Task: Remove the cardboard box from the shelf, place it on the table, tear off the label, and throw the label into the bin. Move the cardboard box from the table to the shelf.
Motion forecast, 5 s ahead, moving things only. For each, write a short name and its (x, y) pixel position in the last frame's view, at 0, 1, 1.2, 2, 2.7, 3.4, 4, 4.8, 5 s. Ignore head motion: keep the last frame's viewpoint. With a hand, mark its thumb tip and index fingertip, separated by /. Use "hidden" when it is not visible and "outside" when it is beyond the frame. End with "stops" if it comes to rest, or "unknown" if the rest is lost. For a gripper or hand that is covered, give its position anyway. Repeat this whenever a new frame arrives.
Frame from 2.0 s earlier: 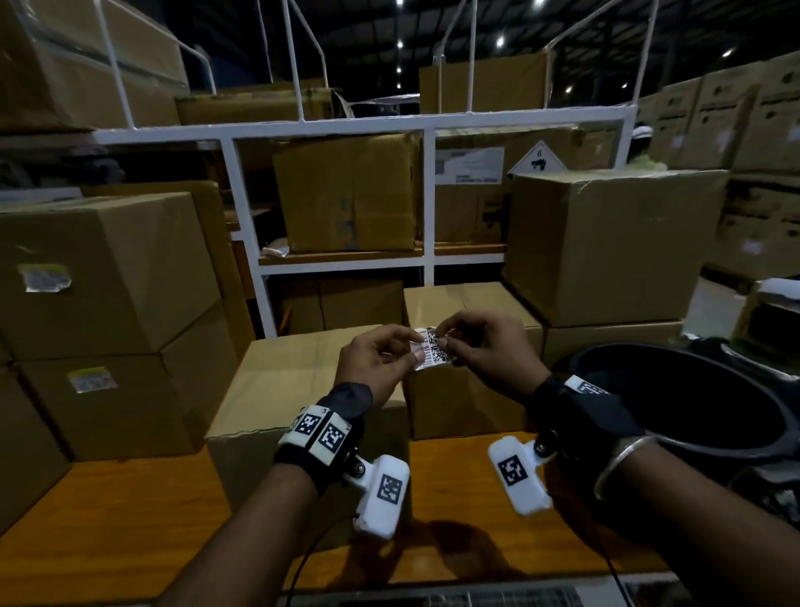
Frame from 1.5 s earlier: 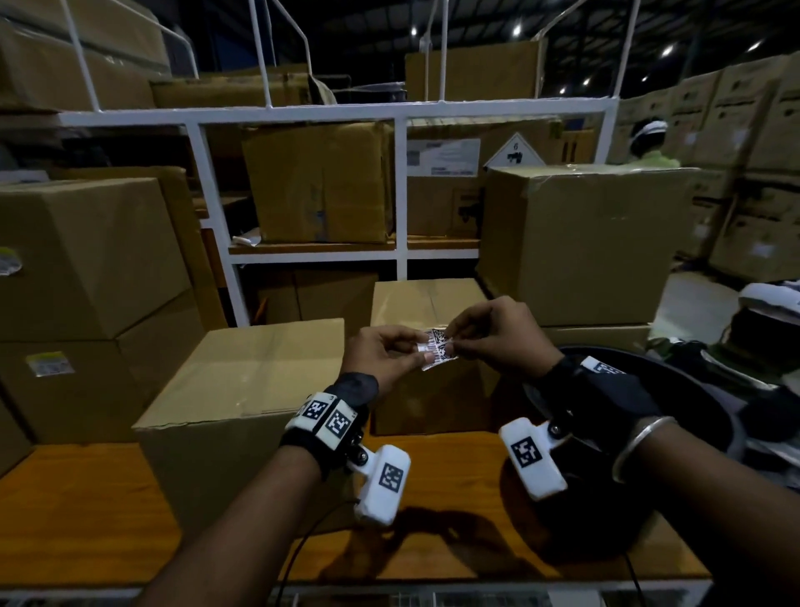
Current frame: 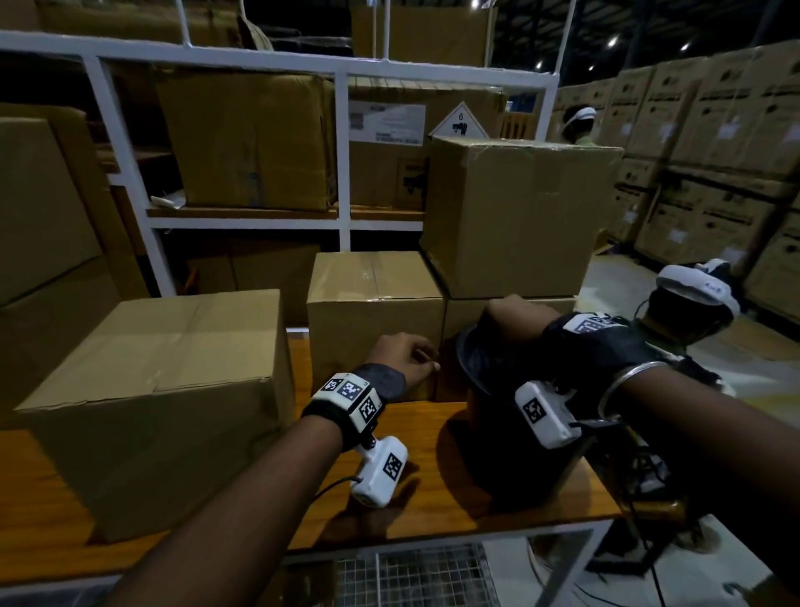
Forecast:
cardboard box with scuffed side: (169, 400) (193, 406) (191, 411) (196, 406) (192, 409) (178, 423) (177, 419) (138, 429) (132, 434)
left hand: (437, 365)/(436, 356) (160, 360)/(162, 338) (157, 391)/(165, 344) (164, 419)/(180, 347) (161, 423)/(176, 353) (137, 430)/(151, 371) outside/(55, 362) (13, 423)/(46, 377) (26, 424)/(51, 384)
right hand: (481, 339)/(484, 332) (167, 388)/(185, 362) (168, 395)/(181, 372) (167, 414)/(185, 373) (181, 411)/(184, 379) (186, 416)/(181, 381) (99, 394)/(135, 381) outside/(47, 409) (23, 461)/(62, 408)

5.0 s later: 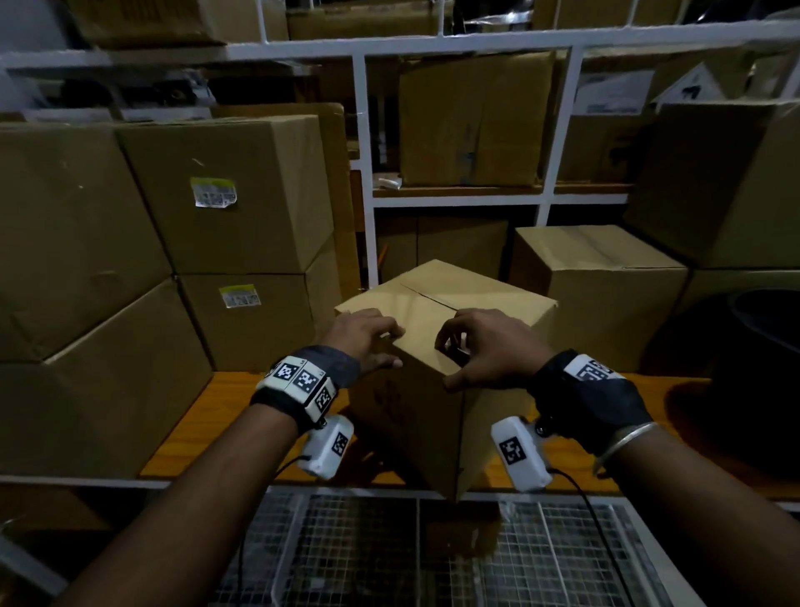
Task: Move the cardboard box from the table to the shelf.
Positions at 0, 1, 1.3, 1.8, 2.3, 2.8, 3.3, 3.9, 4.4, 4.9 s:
cardboard box with scuffed side: (444, 375) (448, 370) (447, 365) (456, 258) (539, 195) (588, 210) (591, 210) (588, 205) (588, 203) (608, 197)
left hand: (399, 358)/(401, 329) (429, 369)/(402, 319) (421, 358)/(397, 309) (416, 215)/(394, 164) (523, 140)/(500, 76) (594, 151)/(572, 93) (584, 225)/(553, 187) (572, 256)/(546, 252) (568, 256)/(542, 255) (546, 225)/(524, 217)
right hand: (437, 382)/(439, 345) (511, 365)/(512, 318) (500, 356)/(509, 310) (514, 210)/(533, 167) (642, 105)/(652, 70) (706, 122)/(701, 99) (720, 154)/(723, 98) (715, 165)/(732, 96) (711, 176)/(733, 98) (678, 172)/(688, 106)

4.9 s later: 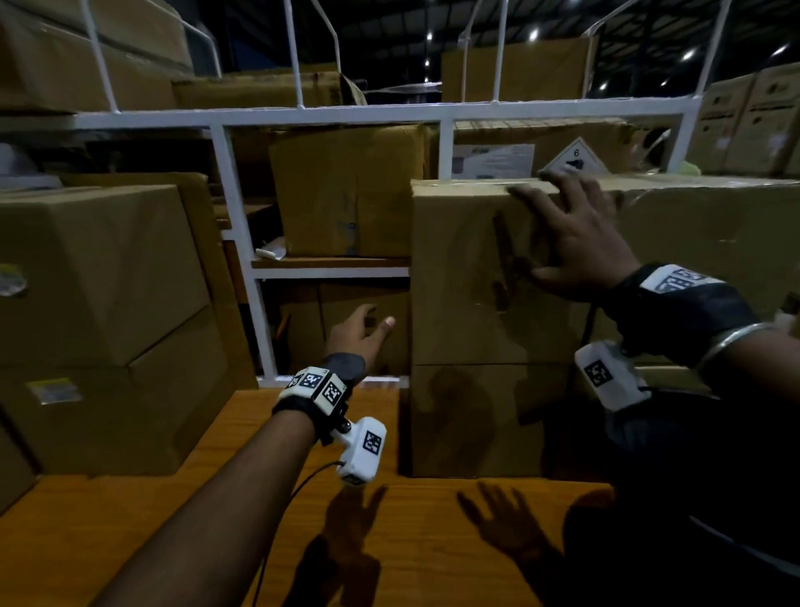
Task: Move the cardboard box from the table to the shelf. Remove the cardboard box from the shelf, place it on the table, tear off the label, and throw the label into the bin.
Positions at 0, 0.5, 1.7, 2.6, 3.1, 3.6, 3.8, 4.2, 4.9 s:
taped cardboard box: (88, 273) (88, 273) (88, 273) (110, 289) (109, 273) (152, 308) (194, 333) (240, 421) (211, 485)
left hand: (390, 316)/(374, 303) (181, 340)/(183, 331) outside outside outside (7, 294)/outside (68, 323)/outside (158, 417)/(105, 345) (167, 495)/(146, 435)
right hand: (514, 265)/(514, 193) (267, 312)/(285, 308) (33, 240)/(79, 186) (46, 248)/(77, 198) (22, 243)/(91, 191) (112, 275)/(182, 216) (193, 301)/(249, 243) (261, 396)/(320, 328) (277, 484)/(325, 425)

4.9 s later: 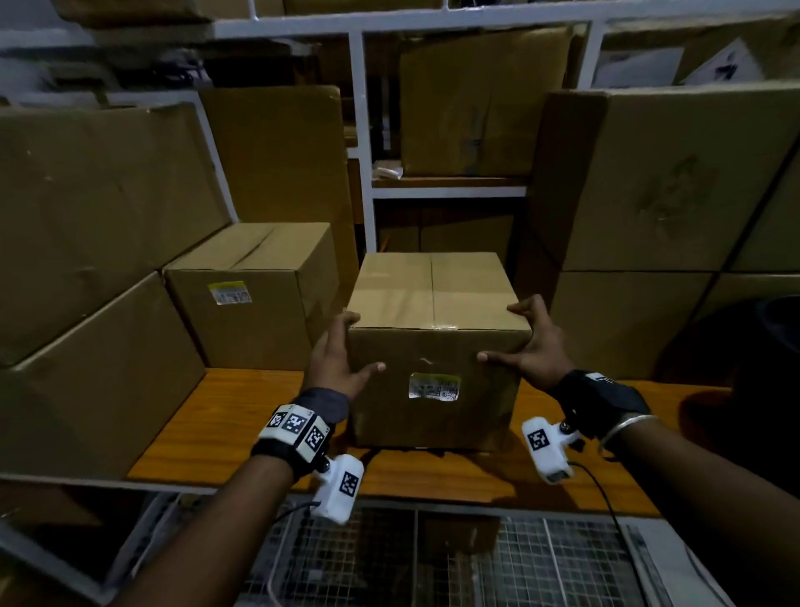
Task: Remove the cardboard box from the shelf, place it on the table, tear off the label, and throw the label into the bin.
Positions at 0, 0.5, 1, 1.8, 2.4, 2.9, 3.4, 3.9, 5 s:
taped cardboard box: (435, 353) (419, 336) stops
left hand: (383, 365)/(357, 319) (430, 376)/(433, 309) (423, 390)/(442, 313) (427, 387)/(445, 312) (429, 367)/(445, 305) (431, 369)/(447, 307) (429, 368)/(445, 307) (429, 369)/(446, 306) (423, 371)/(446, 306)
right hand: (478, 358)/(510, 314) (457, 385)/(469, 315) (452, 400)/(465, 317) (448, 394)/(469, 311) (462, 368)/(468, 307) (477, 366)/(482, 366) (459, 370)/(464, 367) (459, 368)/(464, 365) (454, 370)/(457, 371)

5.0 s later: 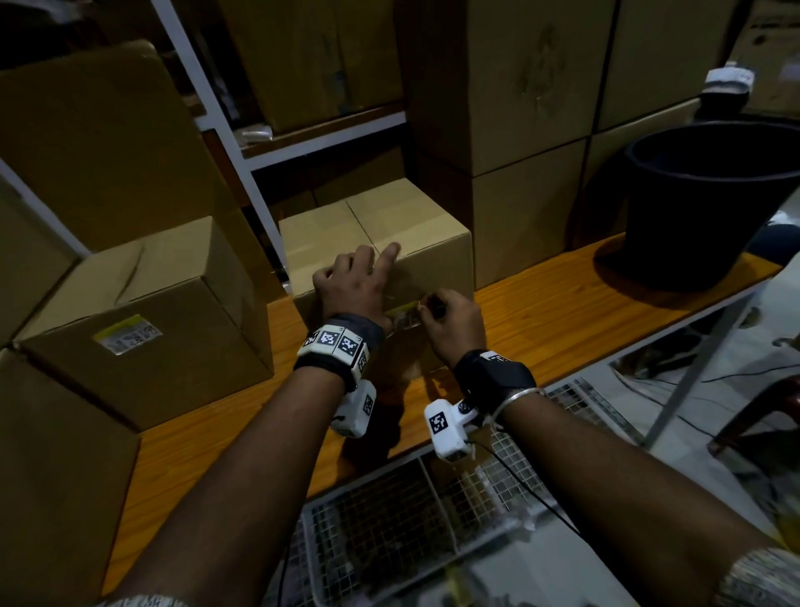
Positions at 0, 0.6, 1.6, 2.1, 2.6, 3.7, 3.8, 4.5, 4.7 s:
yellow-striped barcode label: (404, 318) (406, 316) (406, 317) (407, 318) (404, 320) (398, 329) (398, 329) (439, 324) (452, 313)
left hand: (392, 319)/(389, 246) (390, 322)/(389, 246) (389, 322)/(389, 245) (390, 322)/(389, 245) (383, 320)/(391, 243) (378, 318)/(389, 243) (378, 317)/(389, 243) (395, 299)/(388, 243) (416, 298)/(406, 265)
right hand: (419, 306)/(422, 305) (426, 320)/(431, 329) (420, 317)/(422, 327) (428, 317)/(428, 320) (421, 325)/(422, 319) (411, 325)/(415, 321) (410, 328)/(415, 325) (443, 306)/(434, 286) (446, 302)/(437, 280)

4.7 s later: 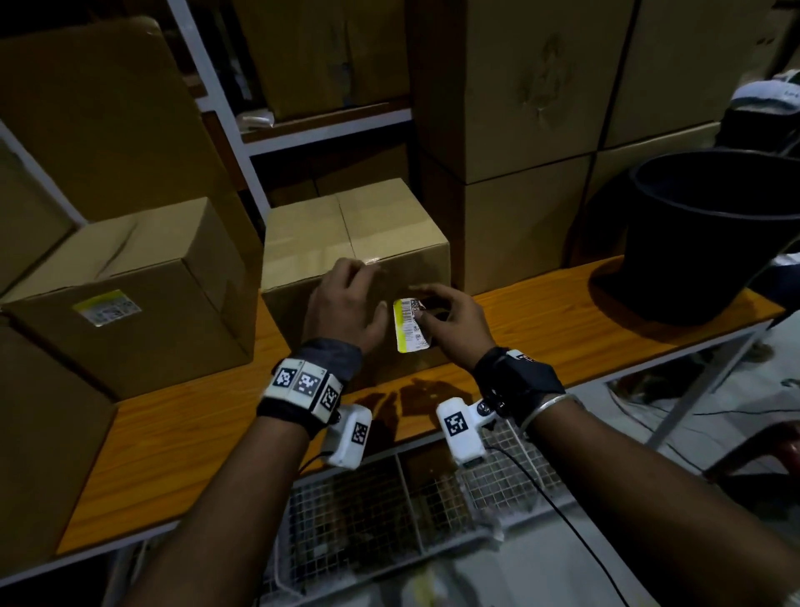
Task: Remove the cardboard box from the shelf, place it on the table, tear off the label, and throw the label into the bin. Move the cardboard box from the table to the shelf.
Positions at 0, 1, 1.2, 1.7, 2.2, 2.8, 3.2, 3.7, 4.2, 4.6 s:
yellow-striped barcode label: (410, 325) (427, 320) (418, 315) (384, 304) (397, 307) (509, 264) (610, 202) hidden hidden hidden
left hand: (384, 305)/(378, 270) (420, 321)/(421, 308) (411, 321)/(410, 306) (380, 313)/(374, 290) (385, 307)/(384, 299) (506, 256)/(500, 261) (593, 196)/(586, 198) (666, 185)/(653, 182) (633, 202)/(625, 192) (533, 202)/(524, 192)
right hand: (417, 310)/(411, 288) (431, 285)/(425, 281) (421, 277)/(418, 277) (398, 305)/(391, 286) (409, 296)/(406, 290) (514, 246)/(516, 243) (619, 182)/(617, 181) (694, 162)/(687, 158) (683, 171)/(669, 161) (571, 177)/(569, 177)

